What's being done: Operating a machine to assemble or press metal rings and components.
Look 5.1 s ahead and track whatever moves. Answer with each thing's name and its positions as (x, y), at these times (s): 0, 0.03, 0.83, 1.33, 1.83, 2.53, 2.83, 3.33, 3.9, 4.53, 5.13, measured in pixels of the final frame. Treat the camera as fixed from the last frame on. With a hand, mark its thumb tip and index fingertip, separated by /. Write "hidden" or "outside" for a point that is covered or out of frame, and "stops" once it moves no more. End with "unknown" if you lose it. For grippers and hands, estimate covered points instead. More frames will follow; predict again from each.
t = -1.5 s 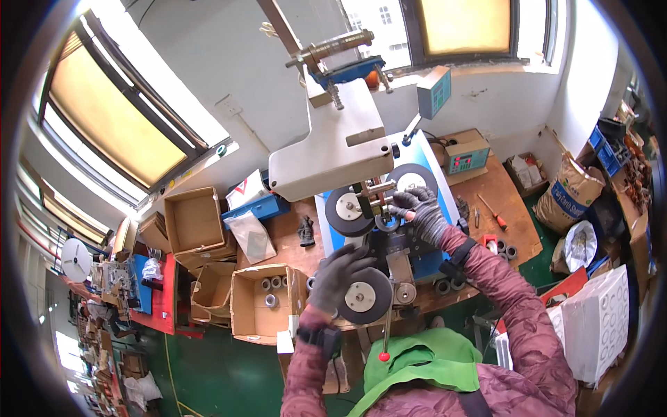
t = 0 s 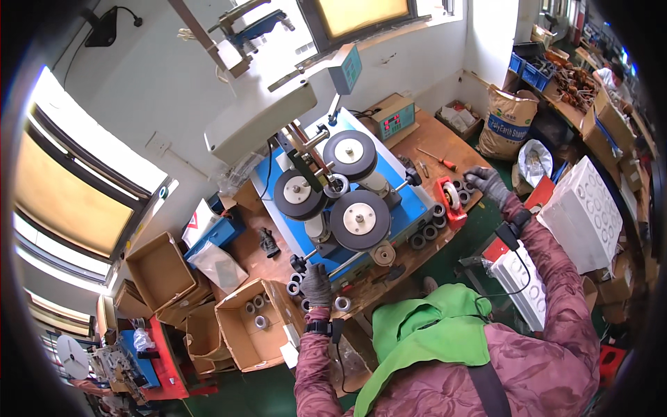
left hand: (321, 267)/(320, 268) (321, 267)/(320, 268) (309, 265)/(301, 257) (326, 263)/(325, 254) (390, 256)/(389, 251) (339, 204)/(335, 202) (341, 201)/(336, 197) (345, 208)/(341, 206) (335, 199)/(331, 193) (397, 240)/(393, 233) (434, 244)/(430, 235)
right hand: (462, 177)/(459, 174) (469, 177)/(465, 176) (271, 82)/(267, 68) (322, 127)/(322, 122) (392, 260)/(391, 255) (404, 237)/(401, 234) (394, 207)/(391, 206) (382, 198)/(378, 196) (351, 172)/(345, 168) (333, 172)/(326, 166) (335, 173)/(328, 163)

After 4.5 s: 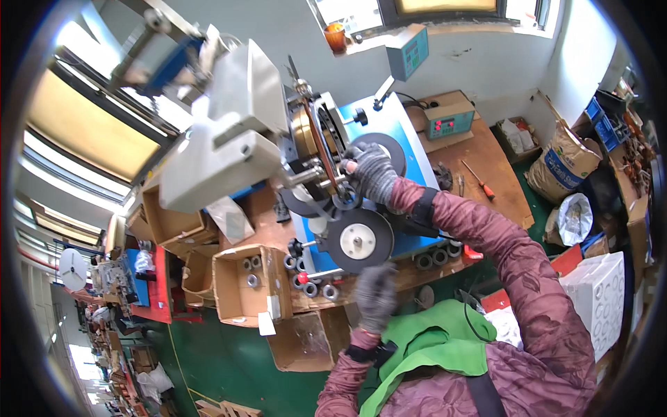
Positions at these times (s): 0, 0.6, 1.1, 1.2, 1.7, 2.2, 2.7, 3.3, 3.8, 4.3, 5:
left hand: (389, 275)/(388, 267) (439, 271)/(439, 260) (393, 296)/(392, 294) (387, 305)/(387, 304) (335, 359)/(335, 361) (331, 329)/(334, 329) (343, 327)/(343, 326) (346, 331)/(349, 331) (344, 333)/(344, 331) stops

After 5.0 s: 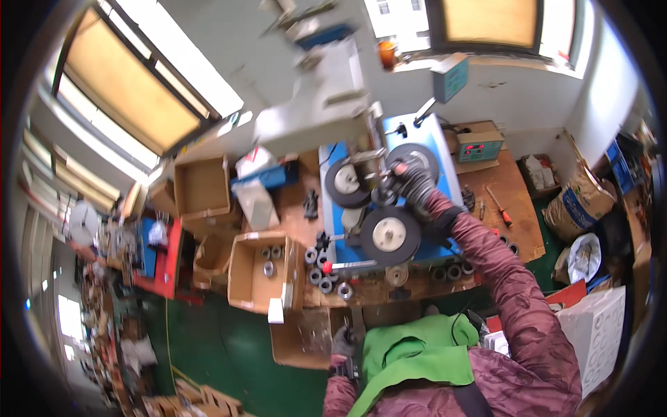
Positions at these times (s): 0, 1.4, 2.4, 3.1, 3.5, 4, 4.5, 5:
shiny wrapped metal ring: (345, 291) (359, 313) (256, 372) (244, 356) (255, 363) (274, 368) (275, 371) (306, 364)
small dark snips: hidden hidden (247, 375) (243, 337) (260, 330) (282, 364) (321, 340) (422, 293)
left hand: (354, 331)/(352, 327) (361, 312)/(359, 308) (252, 375)/(249, 366) (248, 367)/(245, 361) (251, 366)/(260, 362) (272, 370)/(276, 367) (280, 373)/(279, 373) (300, 361)/(304, 359)
right hand: (392, 175)/(390, 172) (399, 314)/(403, 318) (247, 377)/(244, 377) (240, 339)/(241, 344) (258, 334)/(258, 331) (277, 359)/(284, 367) (318, 337)/(320, 339) (419, 293)/(422, 290)

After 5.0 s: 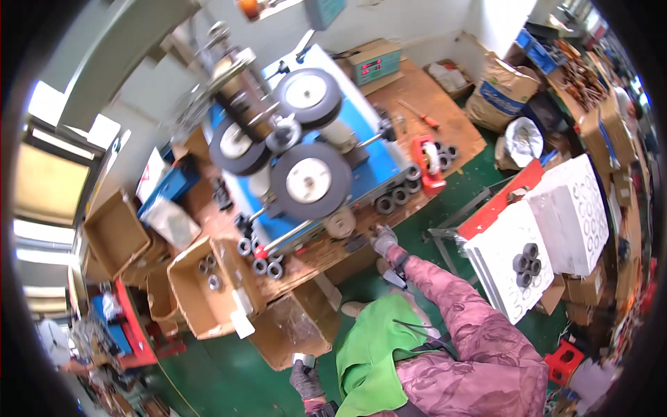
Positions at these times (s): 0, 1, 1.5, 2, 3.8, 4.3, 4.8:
shiny wrapped metal ring: (303, 362) (337, 322) (337, 331) (345, 337) outside outside outside
left hand: (296, 362)/(299, 357) (338, 324)/(334, 320) (335, 333)/(337, 331) (350, 338)/(346, 332) outside outside outside
right hand: (374, 233)/(375, 228) (438, 203)/(439, 204) (434, 186)/(435, 198) (432, 224)/(427, 214) outside outside/(164, 416) (147, 414)/(147, 415)

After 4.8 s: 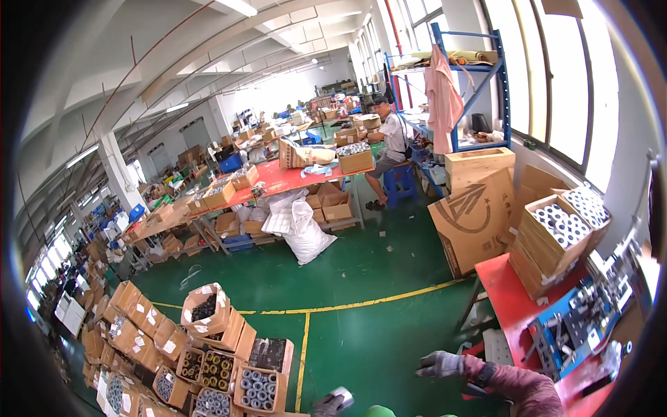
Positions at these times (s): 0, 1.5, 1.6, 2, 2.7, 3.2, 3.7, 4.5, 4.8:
shiny wrapped metal ring: (341, 397) (357, 188) (356, 186) (353, 166) (355, 151) (353, 145) (350, 146) stops
left hand: (338, 398)/(345, 395) (356, 187)/(357, 189) (356, 185)/(357, 187) (353, 166)/(354, 167) (355, 150)/(355, 152) (353, 145)/(354, 146) (349, 145)/(350, 147) stops
right hand: (423, 379)/(417, 373) (375, 173)/(375, 175) (375, 171)/(375, 172) (366, 157)/(367, 159) (365, 143)/(365, 146) (363, 141)/(363, 142) (355, 139)/(356, 140) (349, 141)/(351, 142) (350, 144)/(353, 145)

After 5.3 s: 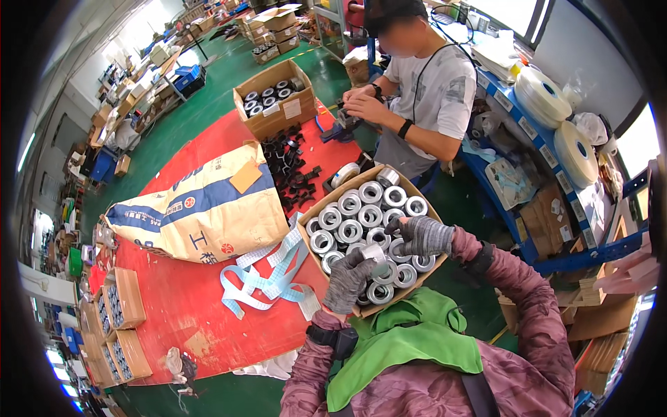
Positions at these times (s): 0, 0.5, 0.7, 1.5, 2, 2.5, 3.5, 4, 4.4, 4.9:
shiny wrapped metal ring: (372, 255) (395, 251) (397, 251) (381, 245) (365, 248) (383, 260) (354, 197) stops
left hand: (374, 265)/(376, 256) (390, 261)/(383, 249) (384, 254)/(376, 249) (386, 271)/(367, 242) (376, 260)/(364, 249) (386, 276)/(379, 267) (357, 212)/(357, 200) (354, 294)/(352, 287) (357, 294)/(355, 292) (378, 309)/(378, 305)
right hand: (398, 252)/(391, 234) (385, 258)/(380, 239) (395, 231)/(385, 241) (379, 250)/(377, 236) (393, 229)/(386, 221) (385, 266)/(377, 252) (417, 281)/(418, 271) (403, 288)/(402, 279) (407, 297)/(407, 288) (456, 329)/(457, 324)

